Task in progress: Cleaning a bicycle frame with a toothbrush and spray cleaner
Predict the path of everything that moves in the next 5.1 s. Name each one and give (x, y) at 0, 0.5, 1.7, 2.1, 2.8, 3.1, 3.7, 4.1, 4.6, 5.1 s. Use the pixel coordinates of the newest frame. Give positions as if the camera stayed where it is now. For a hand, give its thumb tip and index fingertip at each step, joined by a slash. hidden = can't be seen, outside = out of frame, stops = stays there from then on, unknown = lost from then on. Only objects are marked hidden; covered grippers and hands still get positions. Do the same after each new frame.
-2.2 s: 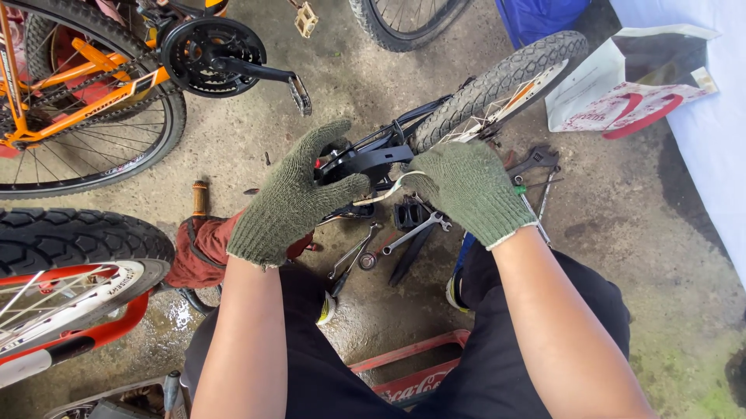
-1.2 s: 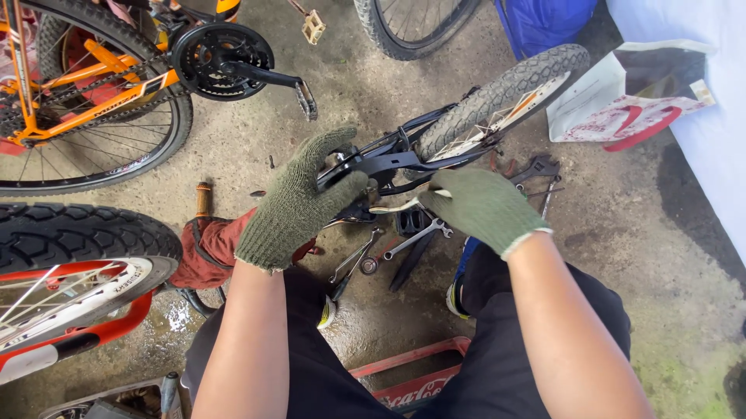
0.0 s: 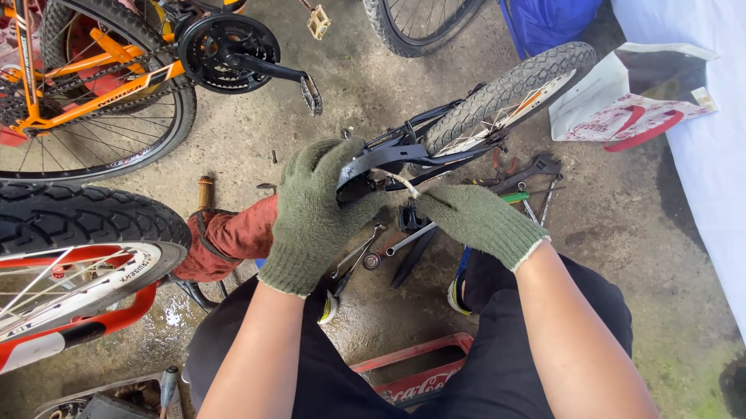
bent white and teal toothbrush: (413, 190) (408, 194) (418, 176) (411, 186) (419, 173) (414, 179) (427, 173) (422, 181) (411, 187) (406, 186)
left hand: (384, 193)/(362, 141) (379, 183)/(373, 171) (379, 176)/(376, 161) (383, 185)/(382, 169) (382, 186)/(387, 178) (398, 183)/(396, 169) (391, 184)/(392, 172) (388, 185)/(392, 168) stops
right hand: (419, 206)/(415, 195) (407, 202)/(420, 210) (422, 191)/(416, 164) (402, 193)/(399, 179) (416, 183)/(414, 172) (412, 187)/(411, 173) (423, 187)/(423, 174) (404, 185)/(403, 177) (406, 188)/(403, 179) (408, 190)/(408, 183)

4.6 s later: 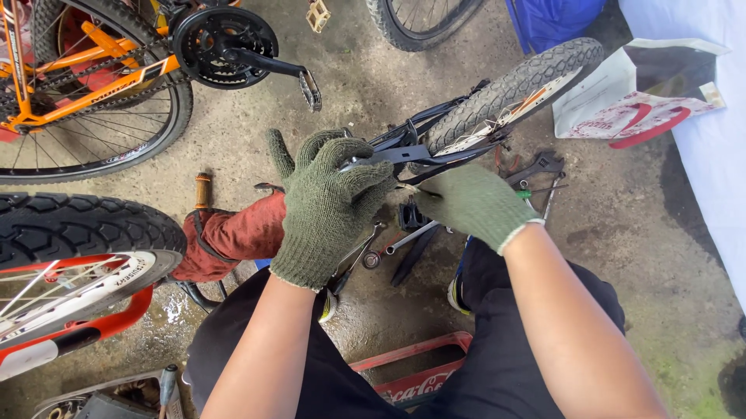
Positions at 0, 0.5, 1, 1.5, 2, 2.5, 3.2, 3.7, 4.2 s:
bent white and teal toothbrush: (413, 187) (407, 185) (417, 177) (419, 179) (422, 178) (431, 168) (445, 167) (426, 187) (451, 174)
left hand: (389, 189)/(395, 171) (387, 190)/(393, 171) (388, 188)/(393, 173) (388, 189)/(392, 172) (392, 185)/(394, 162) (391, 193)/(343, 117) (404, 184)/(360, 123) stops
right hand: (407, 188)/(404, 178) (409, 189)/(408, 182) (416, 183)/(415, 174) (411, 192)/(410, 179) (427, 190)/(431, 180) (438, 179)/(444, 176) (441, 190)/(449, 169) (438, 199)/(441, 177) (430, 211)/(435, 195)

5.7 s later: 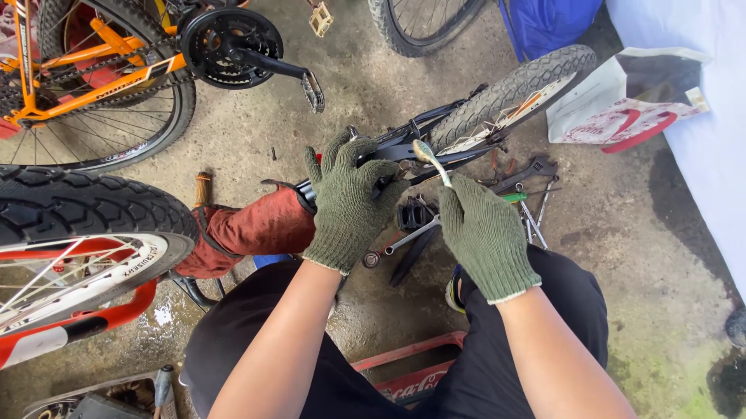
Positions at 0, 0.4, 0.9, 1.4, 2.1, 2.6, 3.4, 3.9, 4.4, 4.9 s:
bent white and teal toothbrush: (444, 177) (444, 173) (432, 184) (448, 174) (444, 175) (433, 185) (441, 180) (442, 182) (418, 188) (428, 190)
left hand: (407, 182)/(397, 169) (405, 182)/(396, 168) (408, 184)/(398, 169) (402, 175)/(399, 165) (407, 185)/(400, 172) (408, 182)/(395, 170) (406, 184)/(397, 175) (404, 189)/(394, 172) (411, 182)/(414, 158) (387, 169)/(398, 145)
right hand: (439, 196)/(449, 176) (432, 198)/(437, 184) (435, 199)/(441, 180) (437, 198)/(445, 181) (439, 195)/(451, 177) (423, 207)/(437, 190) (425, 209)/(432, 184) (428, 217)/(430, 189) (416, 194)/(416, 182) (423, 196)/(424, 181)

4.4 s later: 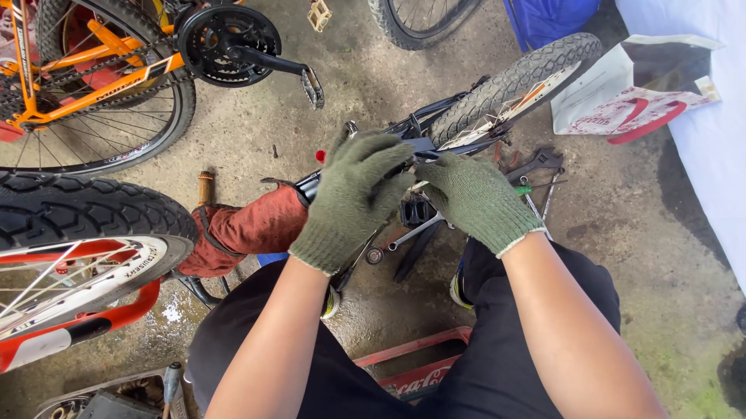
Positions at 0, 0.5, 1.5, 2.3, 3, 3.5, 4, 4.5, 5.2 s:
bent white and teal toothbrush: (420, 185) (429, 187) (427, 200) (420, 187) (426, 177) (429, 175) (429, 175) (432, 176) (423, 182)
left hand: (411, 179)/(414, 155) (386, 167)/(397, 142) (410, 169)/(415, 156) (396, 177)/(405, 165) (400, 174)/(409, 159) (400, 172)/(411, 159) (404, 172)/(413, 160) (399, 179)/(411, 166) (401, 174)/(413, 157)

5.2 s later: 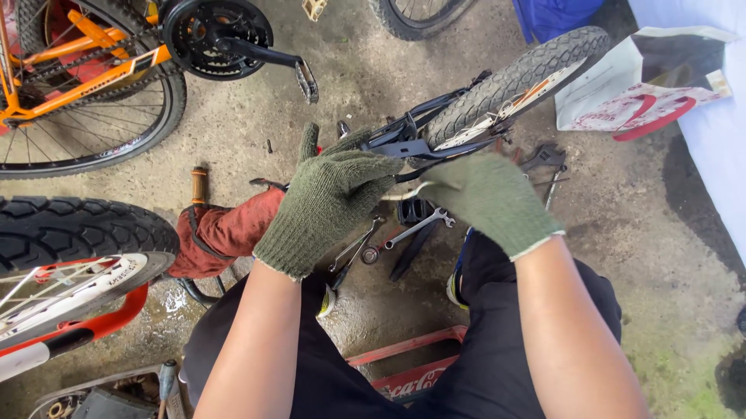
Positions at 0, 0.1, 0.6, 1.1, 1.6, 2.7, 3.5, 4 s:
bent white and teal toothbrush: (417, 189) (415, 188) (411, 194) (410, 192) (429, 182) (446, 180) (475, 128) (496, 148)
left hand: (391, 185)/(404, 167) (390, 186)/(405, 170) (387, 187)/(401, 171) (386, 183)/(403, 171) (351, 161)/(360, 142) (349, 166)/(361, 149) (352, 165)/(359, 143) (394, 189)/(382, 129)
right hand: (420, 196)/(418, 179) (416, 194)/(417, 173) (412, 198)/(411, 184) (412, 198)/(411, 183) (427, 189)/(432, 171) (439, 191)/(437, 179) (474, 153)/(473, 142) (496, 169)/(497, 168)

